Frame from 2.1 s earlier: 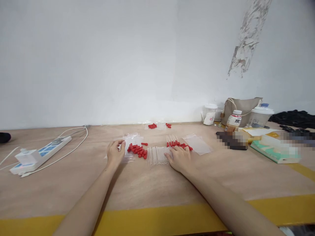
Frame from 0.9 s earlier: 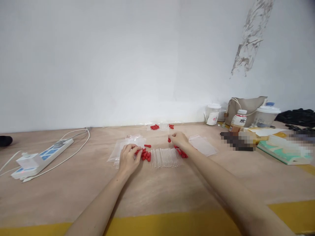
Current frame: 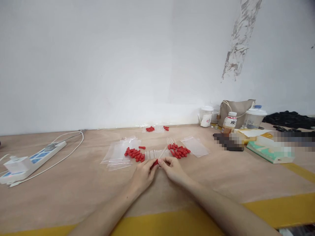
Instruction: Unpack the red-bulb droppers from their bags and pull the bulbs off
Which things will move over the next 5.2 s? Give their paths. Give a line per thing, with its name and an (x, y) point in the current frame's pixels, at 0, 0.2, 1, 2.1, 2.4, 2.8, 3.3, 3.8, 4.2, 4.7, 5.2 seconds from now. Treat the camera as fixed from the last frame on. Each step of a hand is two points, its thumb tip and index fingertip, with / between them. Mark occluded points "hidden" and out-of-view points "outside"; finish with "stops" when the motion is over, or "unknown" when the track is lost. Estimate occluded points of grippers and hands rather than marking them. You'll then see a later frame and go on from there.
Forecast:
red rubber bulb: (156, 163) (152, 159) (155, 169) (121, 153) hidden hidden hidden hidden hidden hidden hidden
clear glass dropper tube: (163, 153) (160, 156) (160, 168) (169, 159) (169, 159) hidden hidden hidden hidden hidden hidden
red rubber bulb: hidden hidden hidden hidden hidden hidden hidden (166, 154) (154, 162) (153, 166) (136, 155)
clear glass dropper tube: hidden hidden hidden hidden hidden hidden hidden (168, 141) (162, 158) (159, 166) (170, 160)
left hand: (158, 165)/(159, 161) (153, 161)/(155, 159) (152, 168)/(153, 172) (124, 151)/(125, 151) (121, 151)/(123, 150) (132, 151)/(134, 150) (147, 161)/(143, 168) (150, 163)/(152, 161) (154, 164)/(156, 161) (155, 167)/(152, 168) (141, 160)/(142, 162)
right hand: (160, 159)/(160, 166) (164, 160)/(165, 156) (165, 167)/(163, 169) (171, 155)/(172, 157) (172, 153)/(172, 155) (181, 143)/(180, 144) (174, 144)/(175, 143) (165, 146)/(166, 155) (162, 160)/(160, 160) (165, 165)/(164, 168) (169, 163)/(168, 166)

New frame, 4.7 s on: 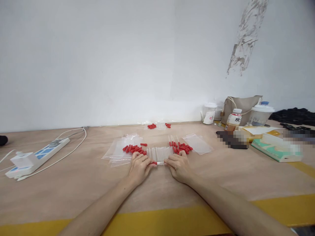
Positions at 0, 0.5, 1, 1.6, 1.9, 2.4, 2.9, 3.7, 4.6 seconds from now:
red rubber bulb: (155, 163) (137, 152) (125, 144) hidden hidden hidden hidden hidden hidden
clear glass dropper tube: (161, 163) (171, 157) (173, 155) (172, 155) hidden hidden hidden hidden hidden
red rubber bulb: hidden hidden hidden hidden hidden hidden hidden (171, 141) (162, 169)
clear glass dropper tube: hidden hidden hidden hidden hidden hidden hidden (164, 141) (157, 169)
left hand: (156, 164)/(153, 165) (143, 157)/(143, 159) (124, 146)/(123, 141) (123, 147)/(125, 145) (123, 145)/(124, 142) (147, 156)/(150, 155) (146, 156)/(150, 155) (146, 156)/(149, 155) (153, 168)/(156, 170)
right hand: (167, 162)/(165, 165) (171, 160)/(169, 164) (176, 149)/(173, 148) (169, 154)/(172, 154) (175, 147)/(175, 152) (178, 139)/(179, 141) (174, 139)/(176, 140) (170, 140)/(173, 144) (165, 168)/(168, 170)

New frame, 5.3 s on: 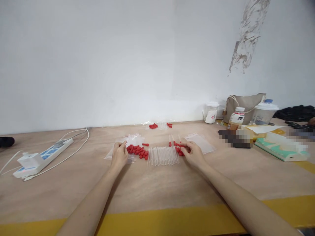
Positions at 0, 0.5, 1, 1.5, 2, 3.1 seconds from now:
clear glass dropper tube: (123, 142) (125, 140) (151, 154) (151, 156) hidden hidden
left hand: (125, 146)/(129, 142) (128, 143)/(130, 139) (151, 157)/(153, 157) (151, 155)/(153, 154) (152, 170)/(152, 148) (152, 158)/(152, 145)
right hand: (182, 148)/(179, 145) (181, 148)/(182, 147) (185, 144)/(186, 145) (183, 145)/(183, 147) (182, 142)/(185, 143) (173, 150)/(174, 150)

